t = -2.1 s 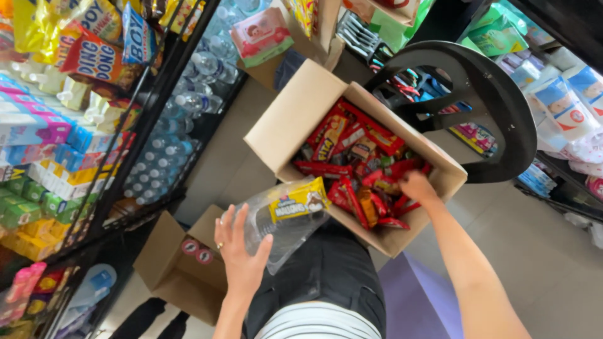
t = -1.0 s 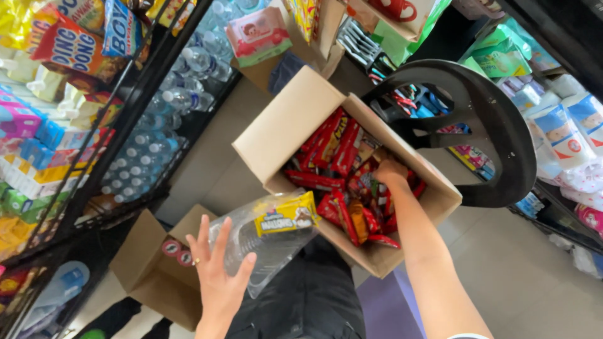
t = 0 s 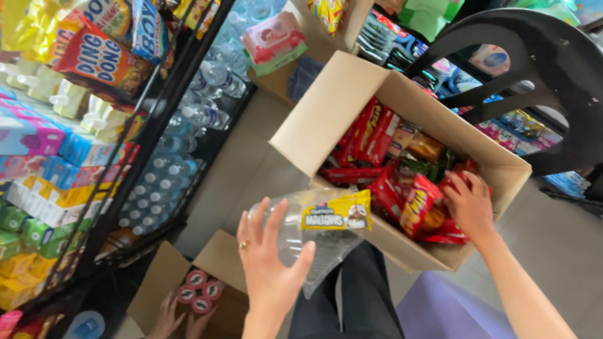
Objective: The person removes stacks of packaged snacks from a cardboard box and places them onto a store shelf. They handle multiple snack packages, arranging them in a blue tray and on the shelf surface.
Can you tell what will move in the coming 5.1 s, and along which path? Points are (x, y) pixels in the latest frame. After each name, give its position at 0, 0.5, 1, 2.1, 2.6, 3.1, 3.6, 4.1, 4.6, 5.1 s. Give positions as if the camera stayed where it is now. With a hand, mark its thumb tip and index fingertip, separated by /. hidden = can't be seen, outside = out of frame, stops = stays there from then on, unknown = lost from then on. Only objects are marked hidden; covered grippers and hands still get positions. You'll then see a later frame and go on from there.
clear plastic tray: (306, 237) (304, 231) (305, 235) (299, 257) (299, 260) (311, 252) (323, 240) (309, 246) (309, 254) (314, 265)
yellow Mallows packet: (336, 213) (326, 191) (345, 192) (345, 294) hidden (535, 111) (546, 131) stops
red Bread Stix packet: hidden hidden hidden hidden hidden hidden (432, 191) (333, 242) (336, 232) (354, 265)
red Bread Stix packet: hidden (436, 189) (448, 176) (451, 225) outside stops
left hand: (310, 247)/(284, 206) (306, 243)/(278, 203) (295, 251)/(265, 216) (285, 276)/(255, 226) (279, 271)/(250, 219) (286, 252)/(276, 198) (286, 236)/(279, 184) (289, 243)/(286, 195) (290, 249)/(291, 199) (287, 254)/(289, 205)
right hand: (449, 201)/(446, 191) (459, 207)/(458, 192) (462, 203)/(469, 197) (421, 222)/(438, 206) (369, 249)/(385, 241) (429, 175)/(429, 168) (420, 193)/(449, 186) (337, 266)/(328, 242) (316, 243)/(304, 224) (451, 219)/(469, 205)

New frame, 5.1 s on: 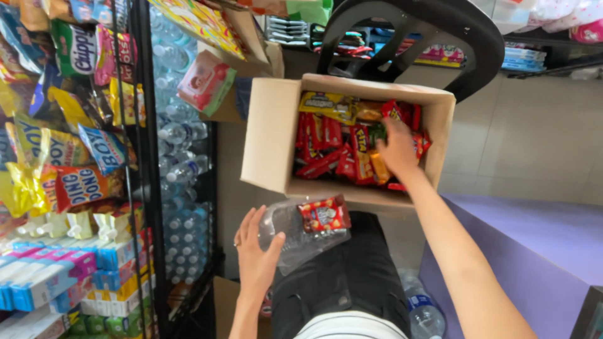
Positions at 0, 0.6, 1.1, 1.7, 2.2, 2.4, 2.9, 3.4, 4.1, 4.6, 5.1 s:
clear plastic tray: (301, 233) (306, 221) (311, 223) (315, 222) (312, 216) (313, 219) (308, 217) (307, 221) (309, 224) (304, 203) (306, 199)
red Bread Stix packet: (418, 145) (391, 136) (363, 181) (335, 196) (319, 192) (318, 197) (300, 203) hidden hidden hidden hidden
red Bread Stix packet: hidden hidden hidden hidden hidden hidden (398, 141) (315, 206) (328, 199) (322, 181) (320, 174)
left hand: (281, 238)/(262, 210) (291, 228)/(269, 202) (297, 226)/(274, 200) (300, 225)/(278, 200) (300, 223)/(277, 197) (301, 223)/(279, 196) (298, 222)/(274, 195) (299, 222)/(275, 195) (298, 229)/(278, 201) (298, 218)/(269, 191) (298, 219)/(266, 197)
right hand: (380, 139)/(384, 123) (383, 153)/(397, 153) (392, 183)/(396, 179) (354, 162)/(365, 163) (392, 143)/(390, 134) (390, 156)/(379, 149) (413, 131)/(414, 135) (330, 201)/(330, 190) (310, 227)/(296, 214) (384, 147)/(375, 132) (388, 136)/(387, 135)

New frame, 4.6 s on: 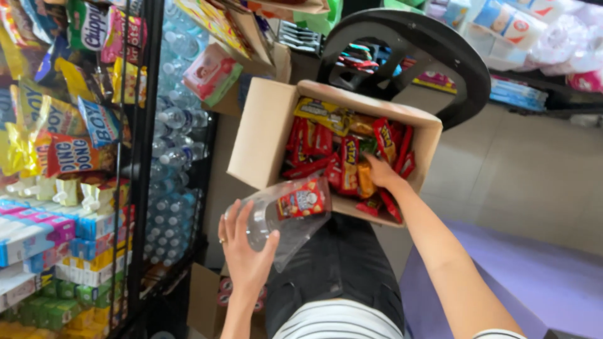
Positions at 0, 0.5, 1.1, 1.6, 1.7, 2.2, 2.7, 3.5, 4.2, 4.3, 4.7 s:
clear plastic tray: (283, 219) (285, 215) (286, 216) (282, 213) (281, 216) (281, 211) (278, 212) (268, 207) (163, 228) (161, 214) (186, 161)
red Bread Stix packet: hidden hidden (361, 176) (358, 179) (351, 199) (301, 191) (294, 193) (287, 190) (190, 204) (191, 188) (218, 141)
orange snack packet: (366, 180) (366, 180) (366, 180) (366, 180) (366, 180) (366, 180) (366, 180) (366, 180) (366, 180) (333, 169) (310, 154)
left hand: (275, 233)/(249, 204) (275, 234)/(246, 209) (273, 232)/(246, 208) (277, 230)/(248, 206) (277, 231)/(247, 207) (273, 230)/(243, 207) (274, 230)/(243, 206) (254, 222)/(228, 193) (141, 246)/(113, 215) (131, 230)/(104, 198) (151, 174)/(130, 142)
right hand: (371, 167)/(365, 152) (376, 157)/(375, 155) (372, 173)/(375, 169) (373, 180)/(367, 172) (364, 195)/(356, 185) (322, 191)/(321, 184) (308, 207)/(292, 201) (301, 206)/(287, 197) (344, 181)/(344, 173) (343, 170)/(348, 162) (307, 162)/(331, 155)

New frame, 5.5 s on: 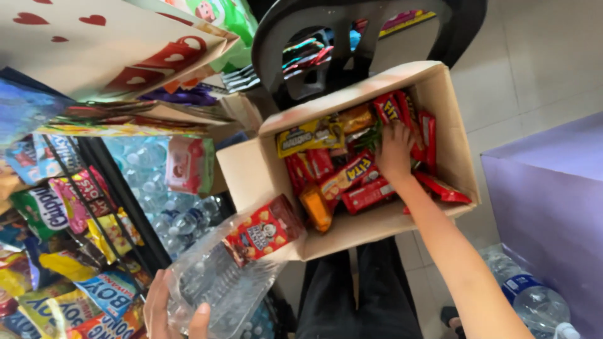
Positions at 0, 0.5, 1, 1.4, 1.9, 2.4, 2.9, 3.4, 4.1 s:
clear plastic tray: (229, 270) (243, 246) (241, 250) (243, 251) (245, 242) (250, 244) (250, 249) (254, 242) (231, 260)
red Bread Stix packet: (264, 232) (276, 210) hidden hidden hidden hidden hidden hidden hidden
red Bread Stix packet: hidden (386, 170) (264, 224) (252, 228) (259, 219) (276, 216) (272, 219) (274, 221) (242, 244)
left hand: (203, 303)/(163, 277) (223, 276)/(188, 242) (225, 279)/(185, 245) (223, 279)/(184, 247) (212, 273)/(178, 238) (215, 288)/(181, 251) (205, 288)/(182, 246) (200, 278)/(178, 248) (182, 296)/(159, 265)
right hand: (378, 153)/(388, 130) (393, 171)/(394, 167) (277, 229)/(276, 207) (274, 240)/(254, 239) (330, 168)/(328, 160) (361, 191)/(354, 177) (369, 152)/(360, 133) (380, 163)/(361, 151) (390, 166)/(389, 142)

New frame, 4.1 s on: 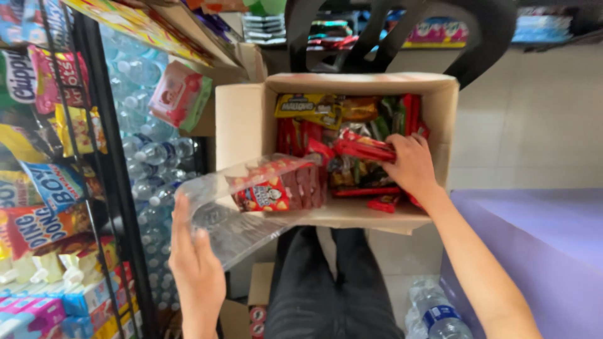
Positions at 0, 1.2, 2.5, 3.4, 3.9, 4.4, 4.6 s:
bunch of red Malkist cracker packs: (365, 148) outside hidden hidden hidden hidden hidden
left hand: (197, 232)/(181, 197) outside unknown
right hand: (383, 163)/(388, 142) outside unknown

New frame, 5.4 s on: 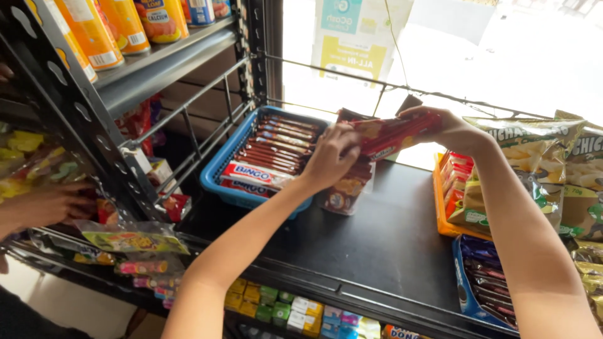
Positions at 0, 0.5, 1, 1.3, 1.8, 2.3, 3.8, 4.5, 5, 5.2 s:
bunch of red Malkist cracker packs: (391, 135) (379, 131) (368, 134) (367, 135) (370, 138) (373, 135) (367, 145) (383, 137) stops
bunch of brown Malkist cracker packs: (356, 169) (356, 169) (356, 169) (356, 169) (356, 169) (361, 167) (320, 100) (339, 127) (379, 165) (379, 165)
left hand: (358, 157)/(360, 142) (346, 146)/(354, 137) (347, 156)/(341, 156) (346, 156)/(346, 152) (356, 123)/(361, 113) (366, 180)/(364, 171) (310, 92)/(301, 76) (336, 116)/(330, 104) (377, 150)/(364, 122) (388, 163)/(373, 113)
right hand: (411, 144)/(399, 118) (384, 131)/(384, 104) (372, 136)/(372, 115) (372, 139)/(366, 117) (372, 138)/(367, 123) (373, 139)/(368, 120) (370, 137)/(362, 131) (359, 180)/(352, 161) (386, 156)/(391, 145) (412, 148)/(402, 147)

